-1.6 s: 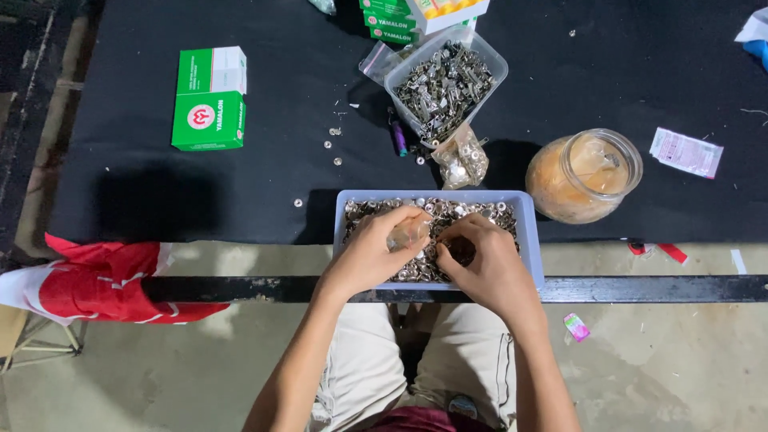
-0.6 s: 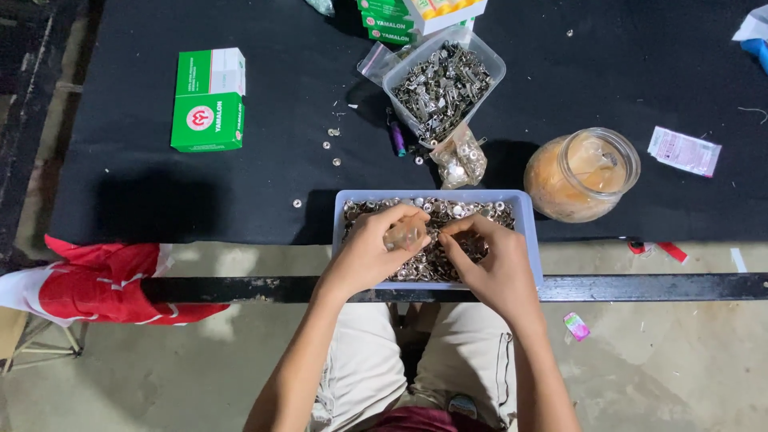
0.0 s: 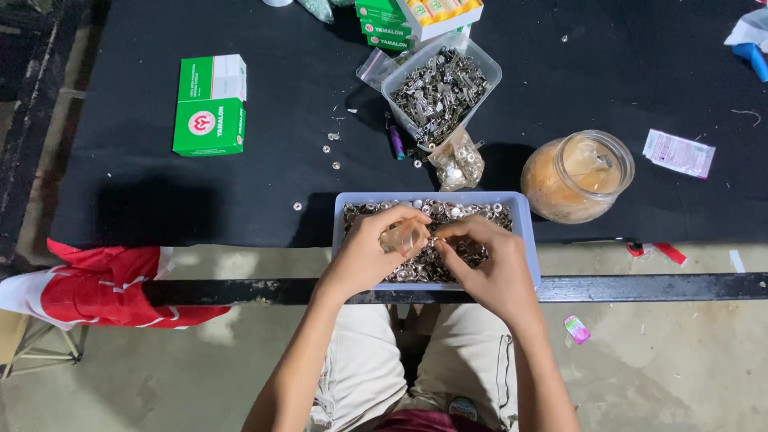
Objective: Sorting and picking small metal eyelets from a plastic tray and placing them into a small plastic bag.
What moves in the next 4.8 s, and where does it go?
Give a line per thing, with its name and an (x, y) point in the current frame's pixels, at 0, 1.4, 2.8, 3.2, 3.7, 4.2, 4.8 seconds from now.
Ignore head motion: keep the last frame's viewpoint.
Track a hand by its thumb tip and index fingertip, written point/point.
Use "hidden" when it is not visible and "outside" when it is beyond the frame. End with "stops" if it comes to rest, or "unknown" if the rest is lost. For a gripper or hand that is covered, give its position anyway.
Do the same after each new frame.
small clear plastic bag of eyelets: (403, 238) (394, 196) (385, 140) (386, 150) (373, 163) (380, 167) (410, 199)
left hand: (422, 249)/(430, 221) (403, 206)/(409, 204) (367, 117)/(410, 146) (370, 133)/(415, 135) (356, 145)/(390, 163) (367, 149)/(395, 171) (412, 198)/(429, 186)
right hand: (435, 245)/(433, 235) (420, 257)/(423, 239) (381, 229)/(374, 224) (394, 221)/(387, 218) (377, 234)/(366, 235) (366, 231)/(357, 232) (454, 210)/(455, 199)

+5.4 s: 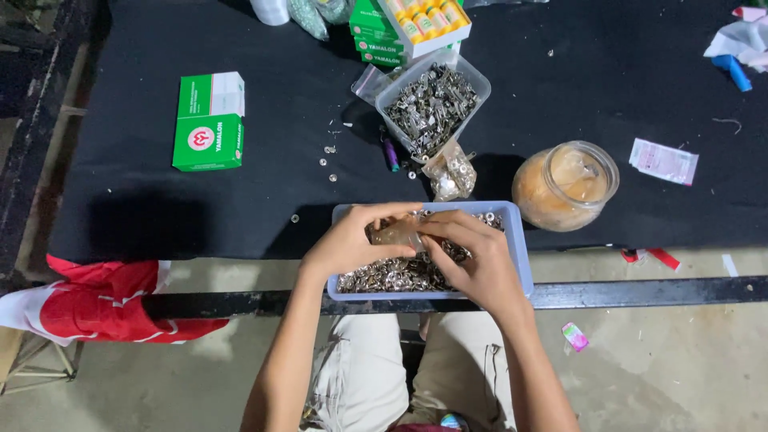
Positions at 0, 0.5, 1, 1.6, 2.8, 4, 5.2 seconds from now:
small clear plastic bag of eyelets: (396, 234) (394, 220) (392, 222) (392, 221) (397, 220) (419, 252) (404, 249)
left hand: (421, 258)/(423, 209) (411, 234)/(409, 203) (405, 220)/(408, 206) (404, 220)/(408, 218) (415, 215)/(424, 201) (438, 274)/(440, 228) (420, 260)/(428, 230)
right hand: (419, 236)/(410, 227) (453, 236)/(446, 223) (447, 252)/(444, 232) (455, 246)/(449, 233) (434, 247)/(432, 240) (448, 249)/(446, 239) (430, 240)/(422, 237)

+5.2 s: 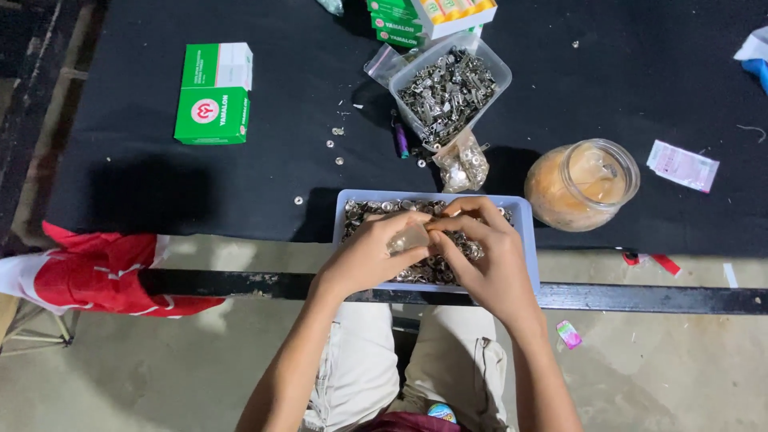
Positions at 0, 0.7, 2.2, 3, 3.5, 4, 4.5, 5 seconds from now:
small clear plastic bag of eyelets: (408, 239) (399, 215) (408, 229) (392, 197) (392, 195) (393, 196) (398, 199) (399, 210)
left hand: (424, 251)/(434, 220) (417, 221)/(415, 190) (426, 242)/(418, 228) (405, 214)/(395, 190) (398, 210)/(398, 188) (400, 209)/(396, 187) (404, 211)/(399, 190) (421, 223)/(405, 209)
right hand: (437, 231)/(428, 227) (442, 266)/(435, 254) (429, 220)/(430, 213) (416, 274)/(412, 255) (442, 243)/(432, 234) (420, 276)/(418, 262) (438, 252)/(430, 241) (430, 263)/(424, 251)

